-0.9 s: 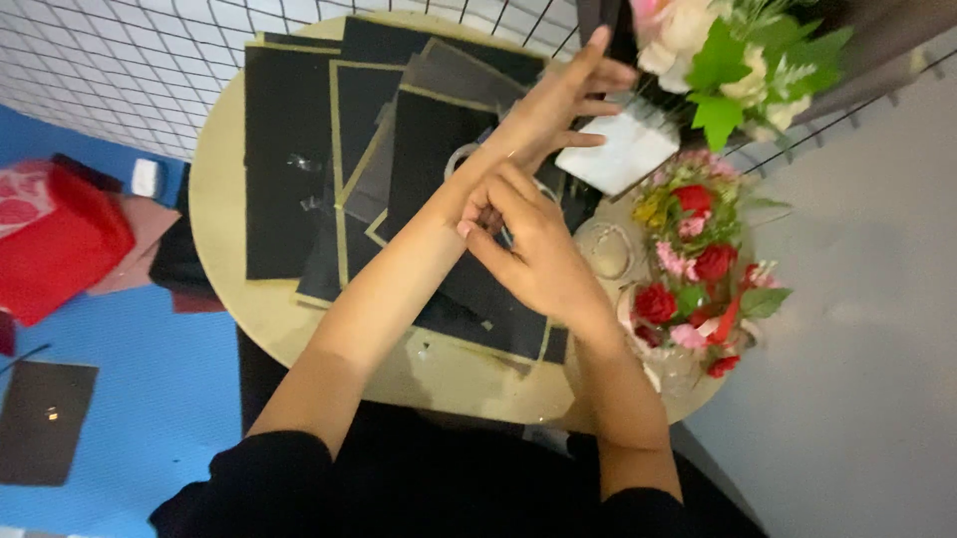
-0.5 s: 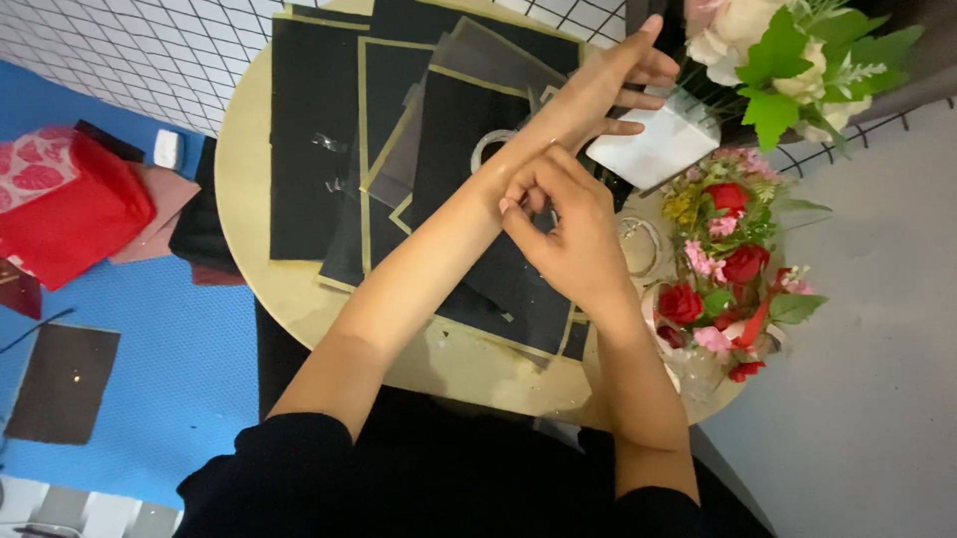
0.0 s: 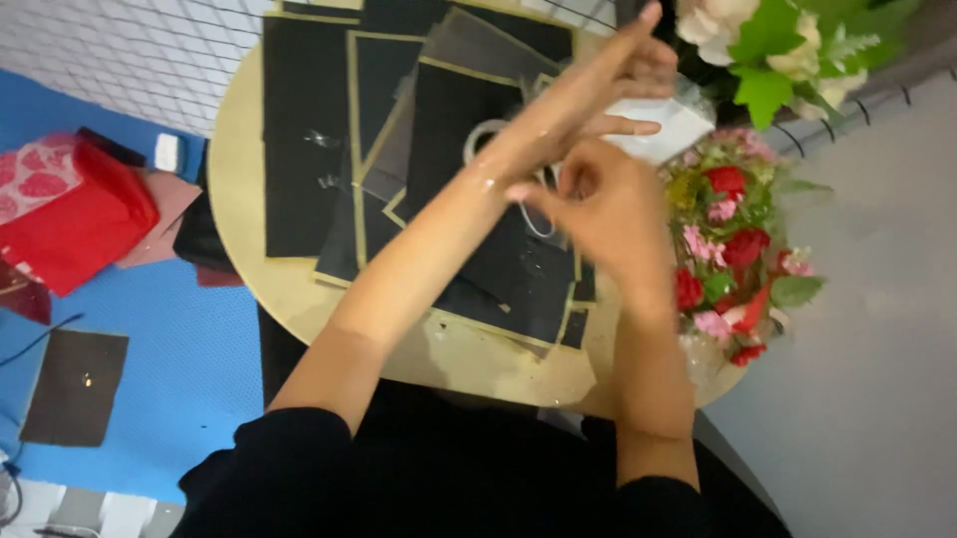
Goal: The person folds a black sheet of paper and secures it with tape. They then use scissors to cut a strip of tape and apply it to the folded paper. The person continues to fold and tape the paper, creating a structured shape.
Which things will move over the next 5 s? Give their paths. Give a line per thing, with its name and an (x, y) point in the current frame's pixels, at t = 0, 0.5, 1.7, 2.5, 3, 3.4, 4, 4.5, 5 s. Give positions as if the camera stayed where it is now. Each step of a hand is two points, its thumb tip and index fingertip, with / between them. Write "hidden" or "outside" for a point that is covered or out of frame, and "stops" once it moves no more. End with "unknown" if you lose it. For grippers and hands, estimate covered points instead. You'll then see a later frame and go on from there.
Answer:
roll of white tape: (489, 145) (489, 145) (489, 145) (489, 145) (492, 148) (546, 173) (574, 196) (546, 202) (557, 199)
gray-handled scissors: (540, 202) (540, 202) (540, 202) (540, 202) (537, 157) (567, 164) (609, 202) (574, 215) (572, 210)
left hand: (638, 29)/(678, 62) (684, 160)/(760, 46) (671, 187)/(797, 162) (602, 145)/(592, 166) (460, 132)/(456, 121) (554, 173)/(563, 157) (555, 215)/(571, 202) (551, 188)/(542, 203) (569, 190)/(560, 206)
right hand: (512, 195)/(565, 198) (652, 147)/(666, 149) (617, 160)/(612, 146) (599, 207)/(599, 205) (533, 192)/(562, 164) (570, 209)/(573, 157) (542, 242)/(602, 181) (523, 246)/(578, 197) (521, 241)/(579, 193)

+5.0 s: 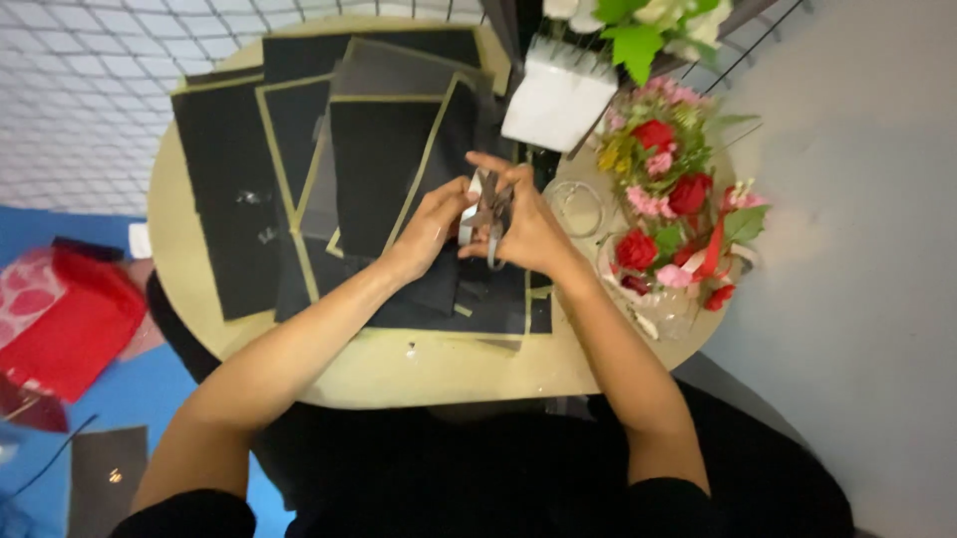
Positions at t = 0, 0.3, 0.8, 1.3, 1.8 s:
gray-handled scissors: (495, 214) (480, 216) (474, 214) (466, 219) (460, 222)

